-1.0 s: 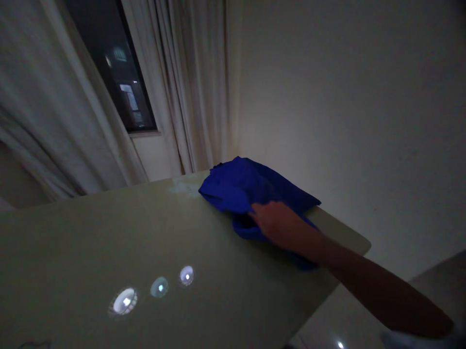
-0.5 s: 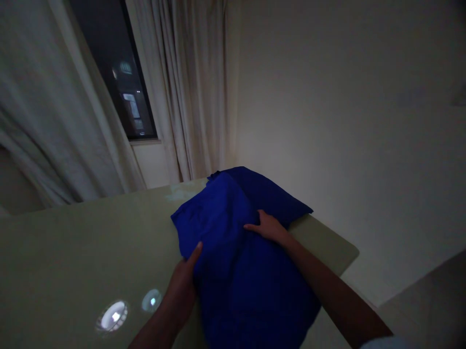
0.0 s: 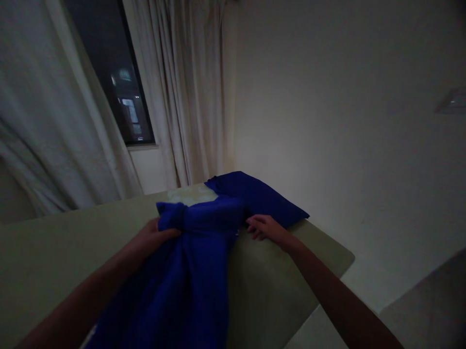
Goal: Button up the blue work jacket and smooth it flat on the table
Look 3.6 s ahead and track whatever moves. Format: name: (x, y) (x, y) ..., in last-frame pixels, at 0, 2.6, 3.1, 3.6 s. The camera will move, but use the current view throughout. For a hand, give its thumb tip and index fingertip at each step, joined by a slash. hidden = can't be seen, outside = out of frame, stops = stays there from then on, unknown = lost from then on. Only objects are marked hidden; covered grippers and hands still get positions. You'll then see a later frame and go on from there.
blue work jacket with green stripes: (182, 271) (213, 313) (230, 161) (252, 199)
right hand: (245, 222)/(245, 228) (249, 276)/(240, 265) (286, 150)/(285, 141) (263, 219)/(260, 214)

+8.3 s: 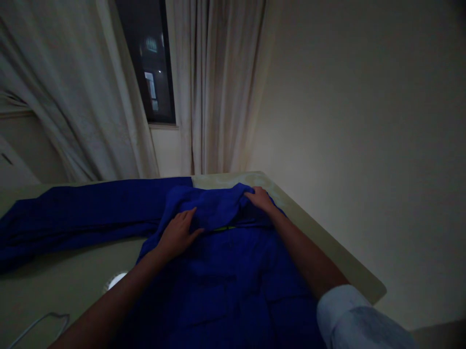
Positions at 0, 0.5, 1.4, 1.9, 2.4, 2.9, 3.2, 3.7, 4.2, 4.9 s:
blue work jacket with green stripes: (222, 267) (225, 258) (230, 245) (231, 266) (231, 266) (236, 284) (235, 284) (233, 285) (237, 284) (233, 294)
right hand: (239, 193)/(243, 195) (202, 225)/(203, 212) (236, 189)/(245, 181) (232, 236)/(232, 220) (247, 285)/(242, 267) (251, 276)/(243, 269) (242, 282)/(244, 277) (247, 275)/(245, 271) (250, 265)/(247, 265) (273, 337)/(265, 327)

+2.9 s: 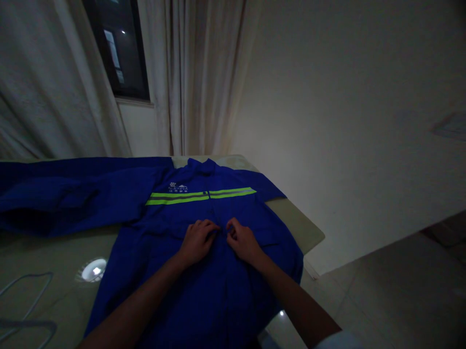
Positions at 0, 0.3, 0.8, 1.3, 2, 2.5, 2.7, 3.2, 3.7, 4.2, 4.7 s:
left hand: (214, 234)/(221, 231) (214, 234)/(224, 230) (217, 237)/(219, 240) (213, 235)/(221, 239) (221, 252)/(224, 257) (234, 261)/(234, 267) (227, 273)/(231, 270) (229, 271)/(229, 273) (228, 275)/(228, 277) (226, 272)/(232, 276) (225, 271)/(233, 276)
right hand: (229, 236)/(223, 231) (222, 241)/(223, 237) (226, 235)/(224, 234) (229, 228)/(226, 229) (244, 272)/(239, 266) (240, 274)/(239, 271) (242, 270)/(237, 267) (238, 272)/(236, 270) (239, 271)/(237, 269) (236, 278)/(236, 277) (236, 276)/(235, 276)

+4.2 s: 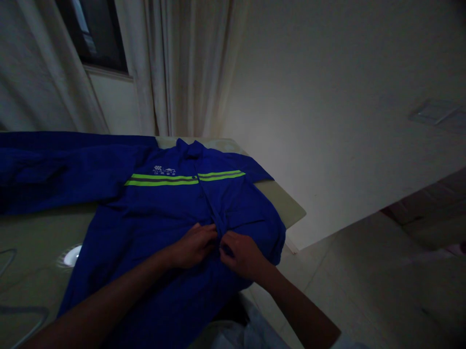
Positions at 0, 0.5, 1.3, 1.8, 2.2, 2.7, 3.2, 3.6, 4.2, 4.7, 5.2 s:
left hand: (212, 246)/(218, 248) (212, 245)/(220, 248) (215, 244)/(209, 248) (213, 244)/(217, 248) (212, 244)/(214, 249) (219, 246)/(214, 247) (215, 247)/(221, 249) (219, 246)/(220, 245) (222, 248)/(224, 245) (220, 247)/(226, 246) (218, 245)/(222, 242)
right hand: (222, 250)/(222, 250) (222, 248)/(221, 248) (225, 245)/(225, 244) (226, 244)/(225, 245) (225, 247)/(221, 245) (226, 243)/(223, 242) (229, 237)/(226, 236) (233, 238)/(230, 239) (230, 242)/(227, 243) (230, 242)/(226, 242) (228, 246)/(222, 246)

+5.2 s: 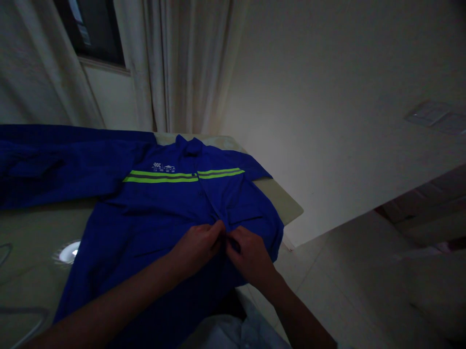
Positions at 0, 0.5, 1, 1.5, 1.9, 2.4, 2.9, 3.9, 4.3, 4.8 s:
left hand: (218, 241)/(222, 238) (214, 238)/(215, 242) (211, 239)/(213, 243) (214, 244)/(213, 247) (217, 240)/(213, 242) (218, 248)/(219, 245) (205, 218)/(206, 218) (205, 215)/(215, 208) (205, 213)/(210, 211) (205, 213)/(208, 216)
right hand: (227, 242)/(221, 242) (226, 241)/(221, 236) (223, 241)/(219, 234) (222, 232)/(222, 235) (222, 233)/(221, 236) (222, 225)/(225, 233) (220, 216)/(217, 213) (217, 211)/(214, 212) (213, 210)/(213, 208) (211, 210)/(214, 209)

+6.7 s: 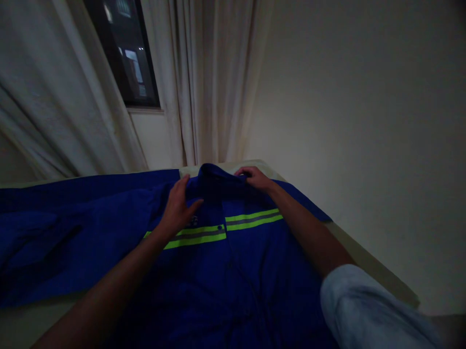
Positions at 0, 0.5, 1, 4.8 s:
blue work jacket with green stripes: (226, 267) (235, 273) (238, 277) (212, 262)
left hand: (202, 200)/(193, 177) (230, 221)/(231, 206) (233, 209)/(226, 195) unknown
right hand: (237, 186)/(231, 182) (301, 201)/(312, 203) (318, 190)/(316, 185) (359, 202)/(346, 188)

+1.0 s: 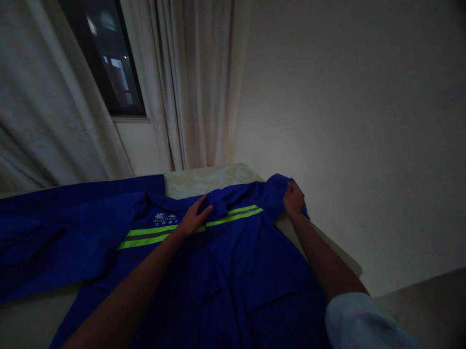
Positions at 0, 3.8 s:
blue work jacket with green stripes: (217, 267) (189, 251)
right hand: (286, 186)/(285, 182) (298, 190)/(294, 181)

